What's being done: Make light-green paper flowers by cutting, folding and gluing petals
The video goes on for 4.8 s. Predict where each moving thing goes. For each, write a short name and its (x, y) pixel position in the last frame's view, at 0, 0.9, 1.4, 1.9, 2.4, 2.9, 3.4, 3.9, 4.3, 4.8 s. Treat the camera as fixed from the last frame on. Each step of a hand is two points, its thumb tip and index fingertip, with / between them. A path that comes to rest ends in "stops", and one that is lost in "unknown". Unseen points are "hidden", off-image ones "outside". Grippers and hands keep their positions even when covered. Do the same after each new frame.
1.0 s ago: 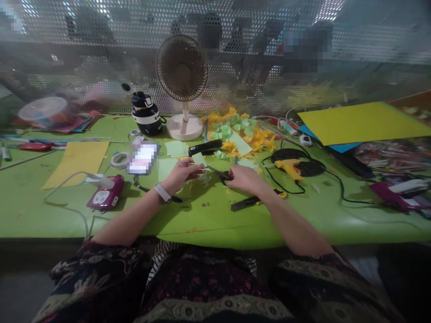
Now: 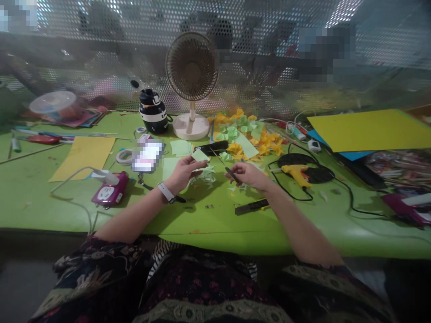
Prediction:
right hand: (222, 178)/(230, 176) (216, 186)/(224, 181) (217, 185)/(225, 181) stops

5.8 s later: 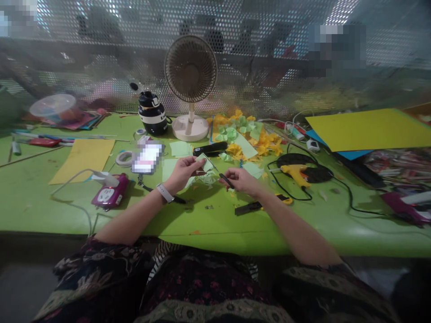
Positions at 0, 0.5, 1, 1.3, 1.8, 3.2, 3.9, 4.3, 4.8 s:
left hand: (206, 160)/(203, 165) (206, 161)/(203, 165) (205, 161)/(207, 155) (205, 160)/(207, 156) (206, 161)/(207, 156) (211, 181)/(206, 177) (207, 182)/(205, 181) stops
right hand: (216, 184)/(224, 182) (215, 183)/(225, 182) (215, 184)/(226, 183) (216, 184)/(226, 183) (216, 184)/(226, 183) (224, 182)/(230, 179) (215, 184)/(216, 180) (210, 187)/(211, 183) (211, 187)/(212, 184)

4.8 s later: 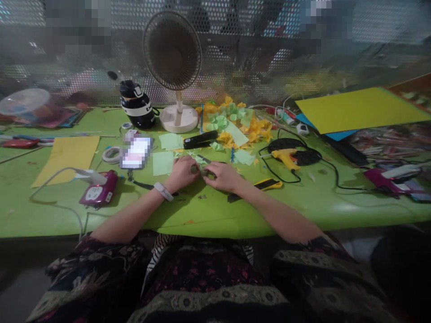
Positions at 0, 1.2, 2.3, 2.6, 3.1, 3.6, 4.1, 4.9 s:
thin light-green paper strip: (201, 171) (204, 167) (202, 163) (203, 162) (208, 163) (208, 164) (208, 165) (206, 152)
blue quilling tool: (232, 155) (232, 155) (234, 149) (239, 146) (227, 157) (232, 154) (231, 155) (218, 164)
left hand: (199, 173)/(198, 171) (209, 164)/(206, 168) (203, 162)/(203, 161) (203, 162)/(202, 162) (209, 166)/(207, 166) (208, 168)/(208, 165) (210, 168)/(209, 168) (203, 158)/(203, 158)
right hand: (204, 177)/(205, 174) (206, 168)/(206, 169) (236, 153)/(238, 156) (239, 147)/(239, 143) (208, 161)/(213, 160) (214, 155)/(220, 159) (214, 155)/(221, 159) (210, 163)/(214, 170)

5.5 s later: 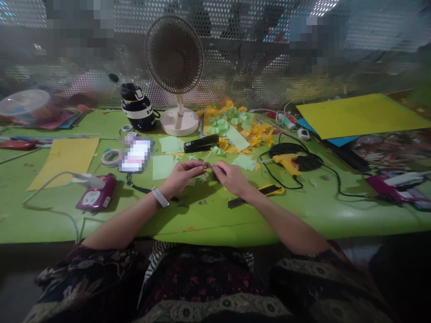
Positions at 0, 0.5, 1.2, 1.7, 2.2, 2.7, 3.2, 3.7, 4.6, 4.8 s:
right hand: (211, 167)/(218, 174) (211, 168)/(217, 176) (210, 172)/(215, 179) (208, 171)/(207, 169) (209, 170)/(206, 171) (209, 173)/(205, 169) (205, 177)/(203, 171) (210, 168)/(209, 172) (212, 168)/(210, 172) (209, 172)/(209, 169)

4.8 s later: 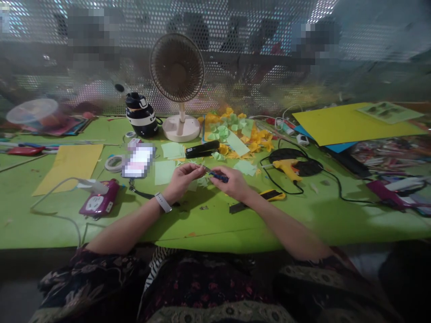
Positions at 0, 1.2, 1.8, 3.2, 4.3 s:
thin light-green paper strip: (205, 169) (205, 169) (205, 169) (203, 179) (206, 178)
blue quilling tool: (219, 177) (218, 174) (216, 175) (229, 177) (231, 167)
left hand: (203, 169)/(202, 170) (203, 169)/(201, 169) (203, 170)/(202, 169) (208, 173)/(207, 178) (207, 172)/(208, 174)
right hand: (210, 178)/(210, 174) (211, 174)/(209, 174) (211, 173)/(214, 183) (221, 167)/(214, 170) (217, 168)/(222, 169)

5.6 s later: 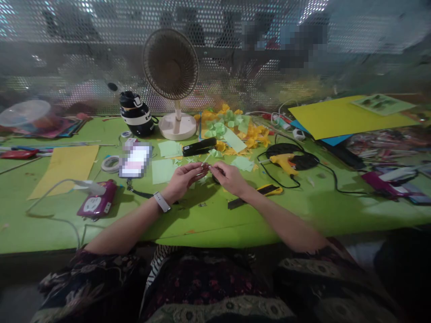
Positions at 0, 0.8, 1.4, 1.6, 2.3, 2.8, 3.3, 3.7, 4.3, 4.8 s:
thin light-green paper strip: (208, 167) (208, 169) (209, 171) (208, 172) (204, 160) (206, 162) (205, 168) (204, 167) (201, 160) (203, 166)
left hand: (203, 169)/(203, 165) (204, 169)/(204, 167) (208, 175)/(208, 173) (209, 175)/(209, 175) (202, 166)/(202, 167) (203, 169)/(204, 166) (203, 170)/(203, 169) (203, 170)/(203, 168) stops
right hand: (209, 168)/(212, 174) (211, 167)/(214, 175) (210, 166)/(215, 170) (212, 165)/(217, 170) (208, 169)/(215, 178) (209, 169)/(215, 178) (209, 171)/(215, 180) (209, 172)/(215, 182) (205, 176)/(206, 172) (208, 172)/(203, 169)

